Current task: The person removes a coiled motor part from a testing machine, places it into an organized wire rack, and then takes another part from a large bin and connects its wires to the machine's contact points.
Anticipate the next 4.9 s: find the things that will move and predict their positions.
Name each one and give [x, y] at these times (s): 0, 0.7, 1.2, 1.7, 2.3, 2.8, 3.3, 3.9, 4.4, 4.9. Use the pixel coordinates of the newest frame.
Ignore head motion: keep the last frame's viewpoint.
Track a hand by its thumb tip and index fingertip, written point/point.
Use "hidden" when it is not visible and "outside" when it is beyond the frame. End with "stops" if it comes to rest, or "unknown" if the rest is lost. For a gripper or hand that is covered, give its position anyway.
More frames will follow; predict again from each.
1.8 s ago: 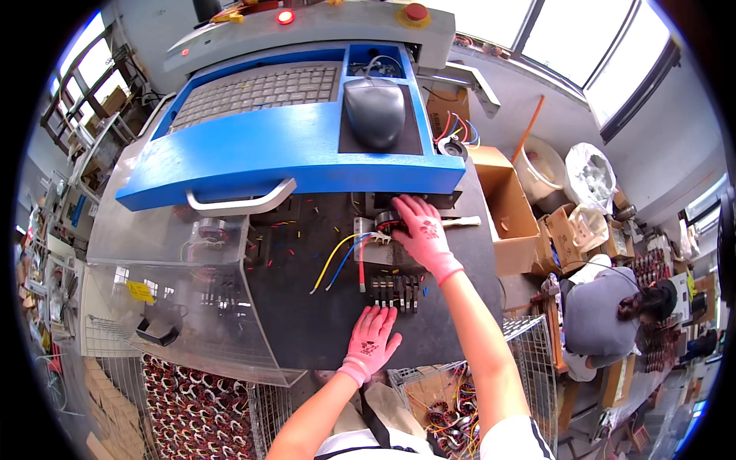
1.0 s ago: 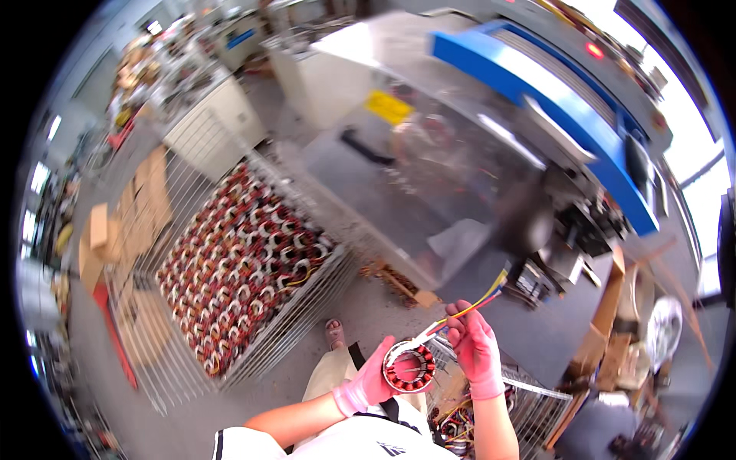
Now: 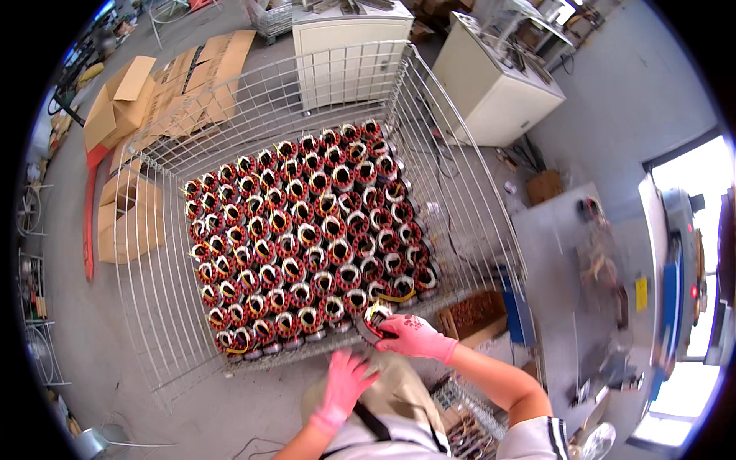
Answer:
red coiled stator with wires: [376, 322] [352, 204] [354, 205] [355, 205] [355, 203] [352, 205] [354, 201] [352, 202] [324, 204] hidden
left hand: [332, 355]/[356, 350] [348, 378]/[359, 371] [348, 390]/[359, 381] [347, 381]/[357, 371] [344, 381]/[351, 371] [356, 374]/[362, 364] [356, 369]/[364, 360] [358, 371]/[368, 360] [336, 373]/[343, 365] [434, 403]/[437, 386]
right hand: [380, 348]/[382, 334] [349, 221]/[351, 215] [351, 220]/[354, 213] [350, 221]/[353, 211] [367, 229]/[367, 210] [360, 219]/[353, 208] [348, 217]/[353, 209] [345, 218]/[351, 211] [384, 285]/[387, 276] outside/[459, 459]

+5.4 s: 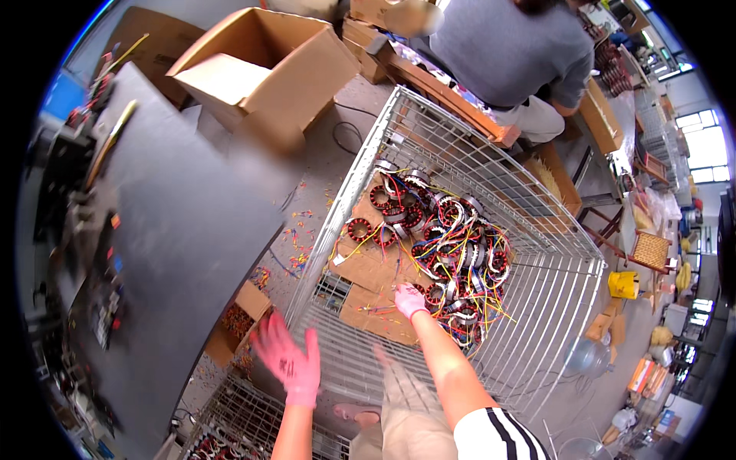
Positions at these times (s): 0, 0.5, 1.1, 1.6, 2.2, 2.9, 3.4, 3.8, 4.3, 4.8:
red coiled stator with wires: [386, 236] [385, 242] outside outside outside [86, 421] [55, 297] [54, 246] stops
left hand: [311, 331]/[277, 315] [307, 339]/[268, 324] [317, 422]/[351, 412] outside outside unknown
right hand: [396, 293]/[398, 286] [369, 263]/[378, 245] outside/[368, 457] outside outside [96, 412]/[81, 364] [67, 288]/[56, 254] [64, 243]/[54, 221] [87, 299]/[95, 292] [96, 289]/[97, 280]

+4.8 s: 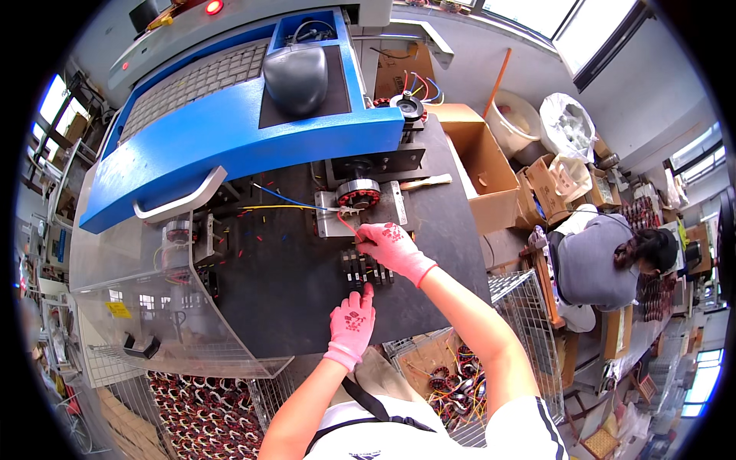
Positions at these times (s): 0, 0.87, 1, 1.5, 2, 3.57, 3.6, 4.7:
clear plastic sliding safety cover: [159, 305] [159, 305] [159, 305] [159, 305] [159, 305] [233, 282] [272, 270] [403, 261]
left hand: [371, 312]/[368, 285] [370, 309]/[360, 285] [371, 309]/[360, 281] [368, 303]/[361, 281] [352, 276]/[355, 253] [305, 408]/[305, 396] [298, 409]/[297, 397] [222, 316]/[215, 299]
right hand: [360, 248]/[363, 242] [351, 246]/[360, 247] [358, 247]/[365, 243] [352, 250]/[359, 243] [339, 234]/[333, 249] [360, 361]/[355, 354] [380, 355]/[376, 349] [179, 285]/[186, 256]

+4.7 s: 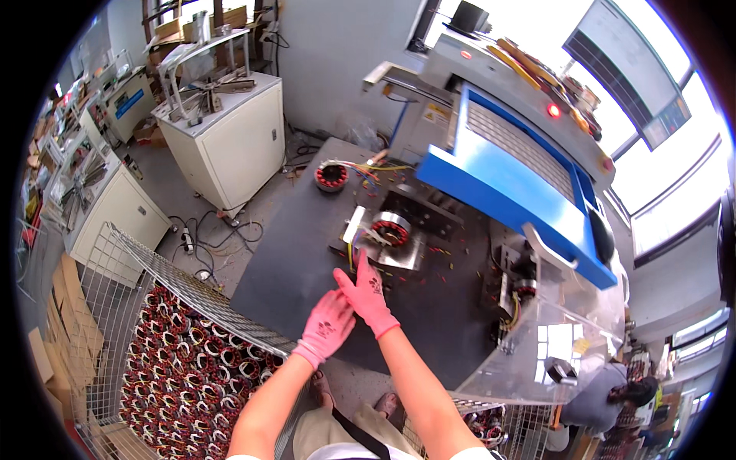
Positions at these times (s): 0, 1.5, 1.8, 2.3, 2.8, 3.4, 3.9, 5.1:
red coiled stator with wires: [391, 229] outside outside [214, 430] [198, 366] [200, 369] hidden hidden
left hand: [352, 322]/[352, 303] outside outside outside outside outside/[291, 455] outside [443, 408]/[450, 393]
right hand: [339, 271]/[360, 251] outside outside [231, 438]/[239, 433] [204, 373]/[210, 366] [201, 372]/[209, 370] [288, 402]/[289, 397] [485, 401]/[498, 401]

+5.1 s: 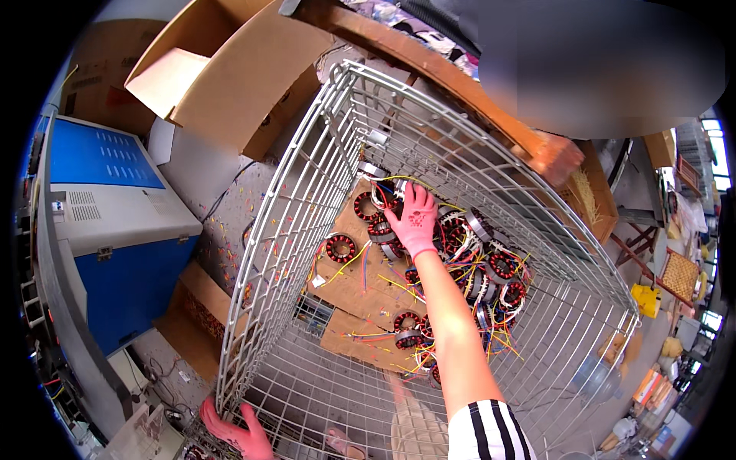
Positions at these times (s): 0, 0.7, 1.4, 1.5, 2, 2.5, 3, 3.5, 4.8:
red coiled stator with wires: [389, 194] [356, 219] [352, 251] stops
red coiled stator with wires: hidden [378, 204] [366, 212] [365, 219] [375, 275] [372, 279] [372, 279] [372, 279] hidden
red coiled stator with wires: hidden hidden hidden hidden [407, 213] [402, 214] [400, 223] [395, 288] [372, 291]
left hand: [241, 407]/[206, 400] [248, 409]/[208, 401] [249, 415]/[203, 415] [248, 414]/[202, 409] [252, 409]/[207, 404] [251, 411]/[207, 404] [248, 414]/[206, 407] [245, 411]/[205, 404] [239, 409]/[201, 401]
right hand: [388, 211]/[410, 182] [341, 237]/[351, 228] [365, 222]/[367, 198] [364, 228]/[366, 207] [355, 304]/[361, 286] [405, 211]/[411, 194] [406, 219]/[404, 210] [404, 292]/[402, 289] [397, 279]/[409, 276]

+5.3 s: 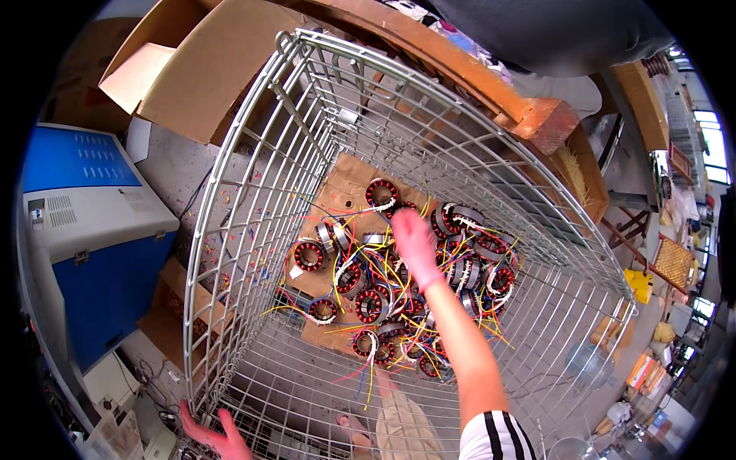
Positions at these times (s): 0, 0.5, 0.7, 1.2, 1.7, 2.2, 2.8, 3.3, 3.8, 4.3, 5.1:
red coiled stator with wires: hidden hidden [403, 282] [382, 427] outside hidden hidden hidden hidden hidden hidden
left hand: [220, 407]/[181, 399] [219, 411]/[180, 405] [224, 403]/[183, 396] [250, 420]/[211, 399] outside unknown
right hand: [394, 226]/[394, 228] [391, 245]/[404, 232] [388, 278]/[400, 269] [403, 445]/[399, 410] unknown

